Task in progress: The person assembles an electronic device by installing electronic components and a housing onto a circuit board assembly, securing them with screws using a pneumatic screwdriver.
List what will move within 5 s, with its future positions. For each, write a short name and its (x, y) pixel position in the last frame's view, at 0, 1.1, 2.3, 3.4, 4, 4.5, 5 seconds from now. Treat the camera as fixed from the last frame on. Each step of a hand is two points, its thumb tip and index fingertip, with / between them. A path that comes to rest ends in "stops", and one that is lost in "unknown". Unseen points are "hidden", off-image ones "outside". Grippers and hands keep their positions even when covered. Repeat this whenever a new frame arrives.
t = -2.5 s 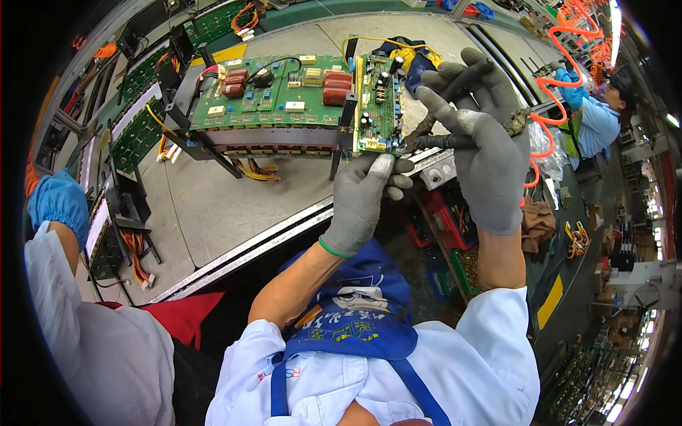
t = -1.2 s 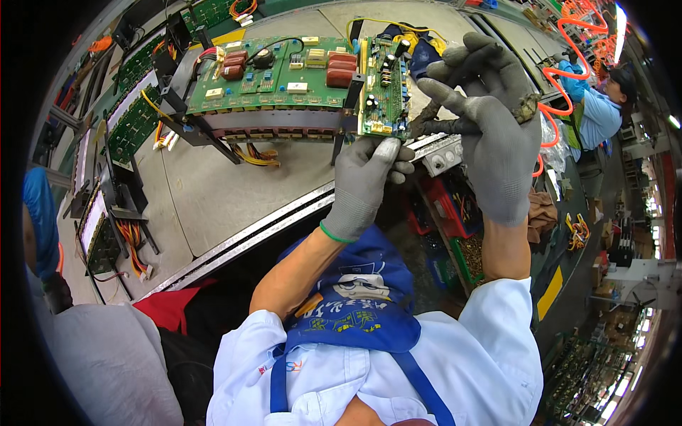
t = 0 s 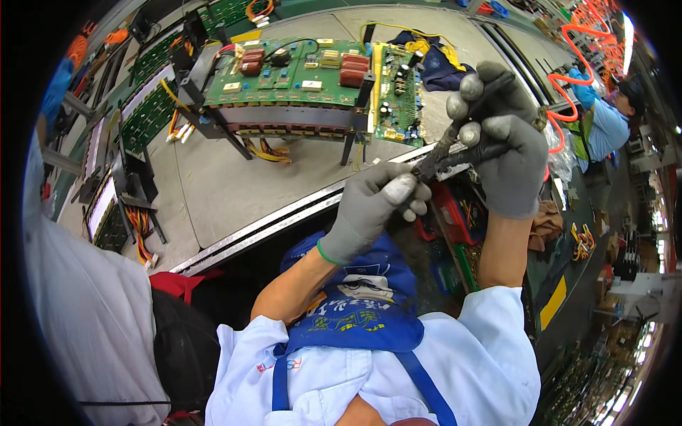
black cutting pliers: (453, 147) (362, 182) hidden (245, 180) (247, 189) (240, 189) (239, 190)
small green circuit board: (399, 94) (399, 94) (399, 94) (402, 103) (403, 105) (396, 76) (411, 85)
left hand: (402, 171)/(413, 174) (241, 362)/(243, 363) (287, 262)/(303, 251) (249, 196)/(236, 180) (254, 200)/(238, 189) (245, 198)/(230, 187) (245, 202)/(229, 190)
right hand: (496, 128)/(474, 65) (387, 156)/(351, 112) (312, 294)/(290, 298) (422, 153)/(402, 148) (430, 132)/(392, 136) (396, 129)/(375, 148) (391, 124)/(411, 86)

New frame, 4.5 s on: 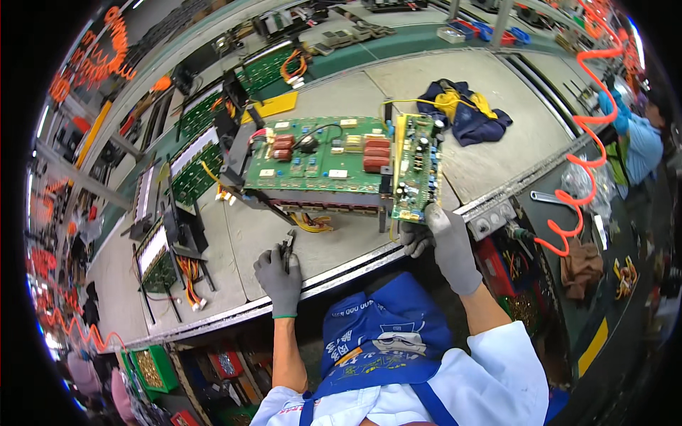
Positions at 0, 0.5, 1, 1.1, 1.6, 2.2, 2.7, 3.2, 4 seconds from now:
small green circuit board: (418, 167) (437, 187) (601, 296) (612, 318) (605, 350) hidden hidden hidden hidden
right hand: (426, 208)/(409, 224) (419, 207)/(436, 168) (562, 289)/(566, 263) (585, 318)/(593, 296) (615, 337)/(618, 334) (612, 306)/(614, 304) (492, 236)/(492, 228) (426, 183)/(433, 190) (445, 267)/(454, 260)

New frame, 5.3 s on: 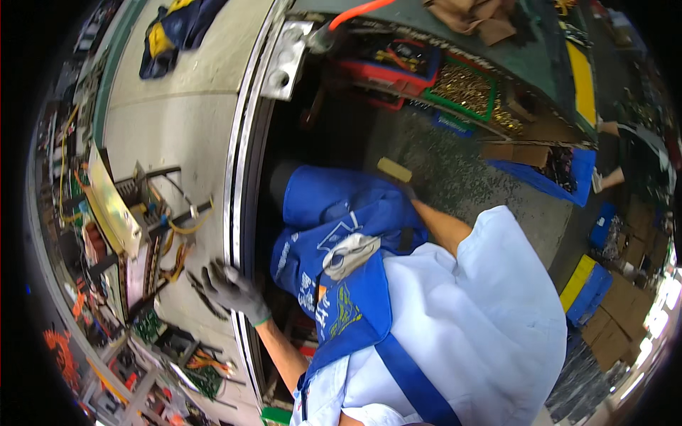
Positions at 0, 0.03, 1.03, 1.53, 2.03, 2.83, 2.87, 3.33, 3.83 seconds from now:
yellow insulating sheet: (394, 169) (394, 169) (394, 169) (394, 169) (378, 175) (592, 198) (607, 200) (591, 65) hidden
left hand: (227, 268)/(210, 265) (229, 267)/(211, 263) (501, 87)/(531, 55) (505, 77)/(529, 36) (485, 45)/(462, 0) (498, 88)/(519, 49) (501, 90)/(520, 51) (446, 166)/(438, 122) (301, 237)/(272, 229)
right hand: (388, 190)/(392, 190) (387, 191)/(391, 190) (399, 201)/(405, 199) (391, 180)/(400, 184) (384, 181)/(386, 200) (574, 221)/(572, 215) (587, 221)/(586, 215) (597, 135)/(606, 137) (295, 148)/(277, 133)

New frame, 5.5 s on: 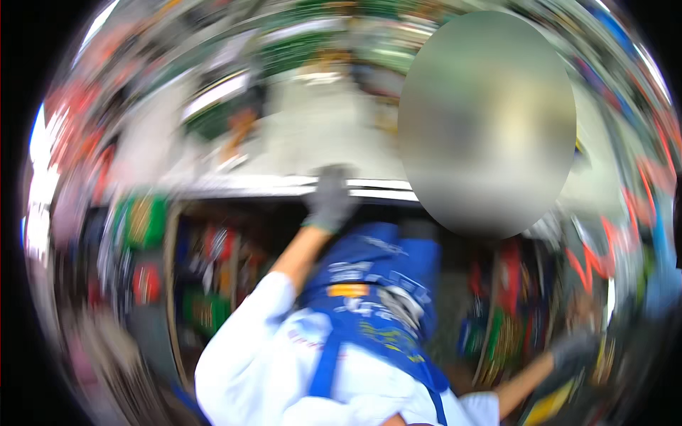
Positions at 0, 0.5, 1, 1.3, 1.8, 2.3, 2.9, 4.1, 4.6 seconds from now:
left hand: (348, 189)/(347, 173) (369, 183)/(362, 172) (380, 184)/(374, 172) (360, 179)/(357, 169) (341, 166)/(338, 161) (344, 162)/(340, 158) (351, 164)/(346, 160) stops
right hand: (584, 328)/(586, 328) (542, 190)/(550, 194) (413, 267)/(446, 274) (425, 190)/(436, 198) (416, 179)/(425, 189) (417, 175)/(425, 183) (425, 171)/(432, 180) (422, 166)/(431, 177) (415, 169)/(424, 176)

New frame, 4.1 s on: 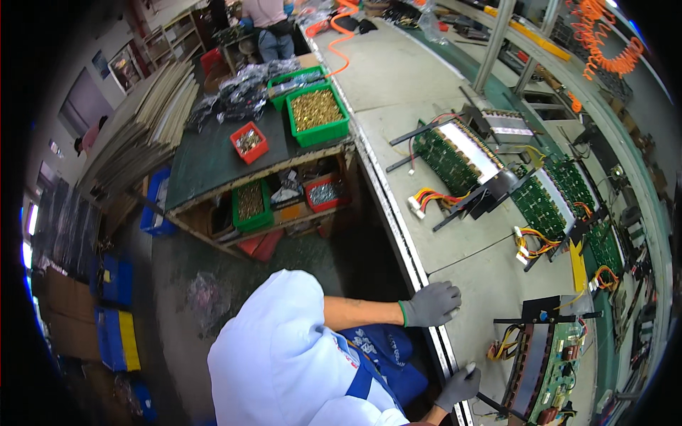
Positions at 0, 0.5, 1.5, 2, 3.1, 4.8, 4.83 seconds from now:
left hand: (452, 312)/(455, 305) (452, 312)/(455, 304) (452, 310)/(454, 304) (452, 309)/(455, 304) (454, 310)/(455, 306) (471, 303)/(476, 295) (479, 302)/(485, 293)
right hand: (475, 364)/(468, 372) (472, 364)/(467, 368) (469, 364)/(464, 369) (469, 363)/(464, 368) (475, 365)/(466, 375) (464, 412)/(463, 413) (466, 418)/(464, 417)

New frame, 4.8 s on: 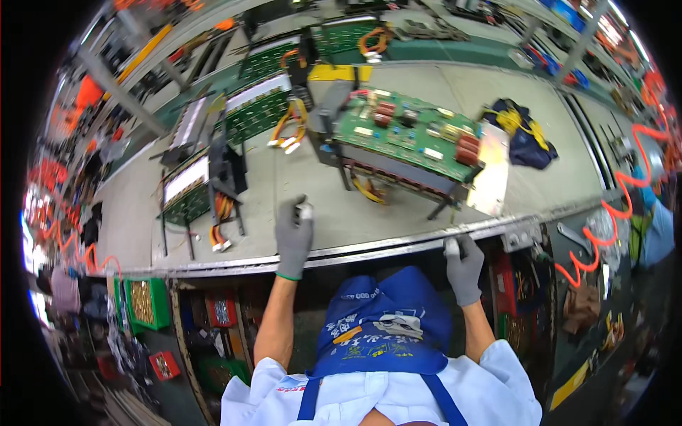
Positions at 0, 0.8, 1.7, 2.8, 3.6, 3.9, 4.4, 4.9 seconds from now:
circuit board assembly with red capacitors and metal plate: (403, 138) (403, 135) (390, 127) (370, 135) (370, 136) (370, 137) (370, 138) (376, 140)
pneumatic screwdriver: (541, 253) (541, 253) (535, 258) (533, 146) (513, 144) (515, 142) (492, 139) (496, 140)
left hand: (309, 211)/(304, 201) (314, 131)/(301, 121) (446, 195)/(452, 212) (414, 210)/(426, 222) (415, 212)/(427, 224) (415, 213)/(427, 224) (416, 211)/(428, 225) (420, 221)/(410, 213)
right hand: (449, 241)/(449, 242) (494, 191)/(479, 195) (521, 251)/(529, 247) (502, 148)/(497, 116) (474, 141)/(469, 110) (472, 141)/(465, 110) (456, 147)/(453, 114) (469, 138)/(466, 109)

